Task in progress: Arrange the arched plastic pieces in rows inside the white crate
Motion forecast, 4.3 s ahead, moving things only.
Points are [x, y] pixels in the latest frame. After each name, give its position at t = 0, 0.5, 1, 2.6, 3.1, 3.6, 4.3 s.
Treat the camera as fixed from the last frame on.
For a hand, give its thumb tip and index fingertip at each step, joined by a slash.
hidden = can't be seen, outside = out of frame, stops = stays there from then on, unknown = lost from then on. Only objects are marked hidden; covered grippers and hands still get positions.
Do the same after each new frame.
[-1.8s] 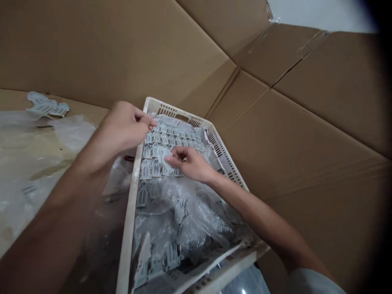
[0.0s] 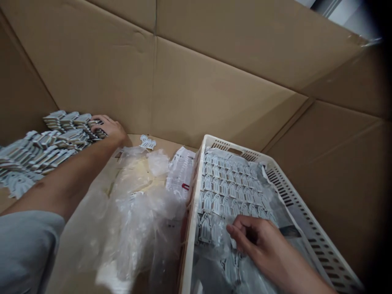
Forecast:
bunch of white and gold arched pieces: [99, 127] [109, 122] [107, 121] [127, 128] [212, 150] [211, 148] [209, 145]
white arched plastic piece: hidden hidden hidden hidden hidden [285, 201] [221, 228]
left hand: [123, 113]/[122, 125] [141, 123]/[126, 129] [129, 132]/[124, 129] [133, 131]/[130, 123] [212, 165]/[216, 142] unknown
right hand: [227, 224]/[239, 248] [237, 227]/[253, 254] [245, 241]/[262, 272] [234, 227]/[244, 254] [232, 164]/[228, 143] [263, 201]/[283, 211] [224, 229]/[229, 225]

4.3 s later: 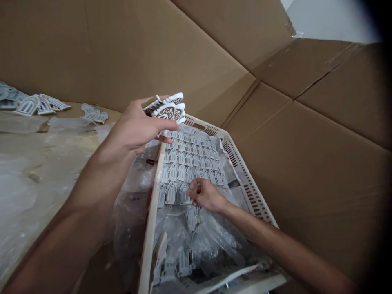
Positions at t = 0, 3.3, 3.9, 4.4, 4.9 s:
bunch of white and gold arched pieces: [166, 109] [178, 118] [190, 132] [198, 138] [201, 135]
white arched plastic piece: hidden [198, 190] [191, 193] [194, 193] [194, 193]
white arched plastic piece: hidden hidden hidden [206, 146] [214, 145]
left hand: [181, 127]/[176, 106] [191, 127]/[180, 117] [201, 139]/[197, 135] [206, 143]/[212, 136] [212, 142]/[208, 140]
right hand: [187, 193]/[191, 189] [198, 185]/[201, 186] [192, 190]/[196, 190] [212, 149]/[211, 144] [211, 148]/[221, 157]

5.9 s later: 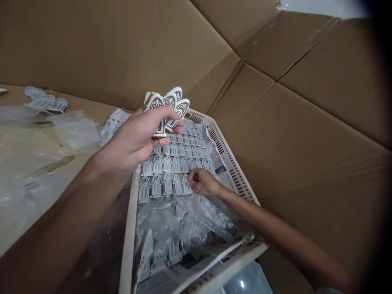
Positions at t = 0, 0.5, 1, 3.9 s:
bunch of white and gold arched pieces: [167, 109] [190, 132] [199, 145] [183, 131]
left hand: [184, 120]/[178, 116] [199, 132]/[206, 129] [204, 147]/[211, 137] [191, 130]/[186, 133]
right hand: [187, 185]/[190, 183] [200, 145]/[190, 137] [203, 145]/[206, 144] [204, 180]/[205, 179]

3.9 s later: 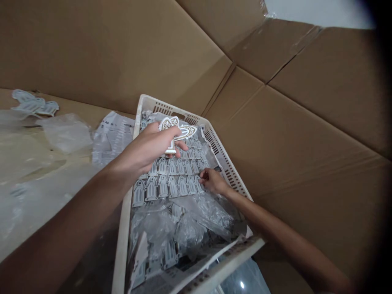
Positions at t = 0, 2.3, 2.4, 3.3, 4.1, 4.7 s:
white arched plastic piece: hidden [201, 155] [213, 167] [205, 184] stops
white arched plastic piece: hidden hidden hidden [188, 152] [139, 220] [140, 217]
right hand: [200, 181]/[200, 180] [201, 155]/[206, 151] [213, 167]/[214, 164] [197, 154]/[194, 157] [145, 230]/[149, 213] [140, 229]/[145, 221]

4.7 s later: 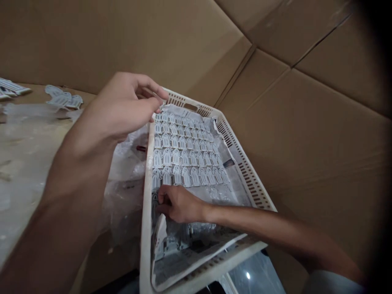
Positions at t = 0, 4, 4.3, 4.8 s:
white arched plastic piece: hidden hidden [179, 135] [198, 158]
right hand: [157, 212]/[162, 206] [173, 202]/[176, 193] [166, 205]/[174, 196] [202, 151]/[193, 157]

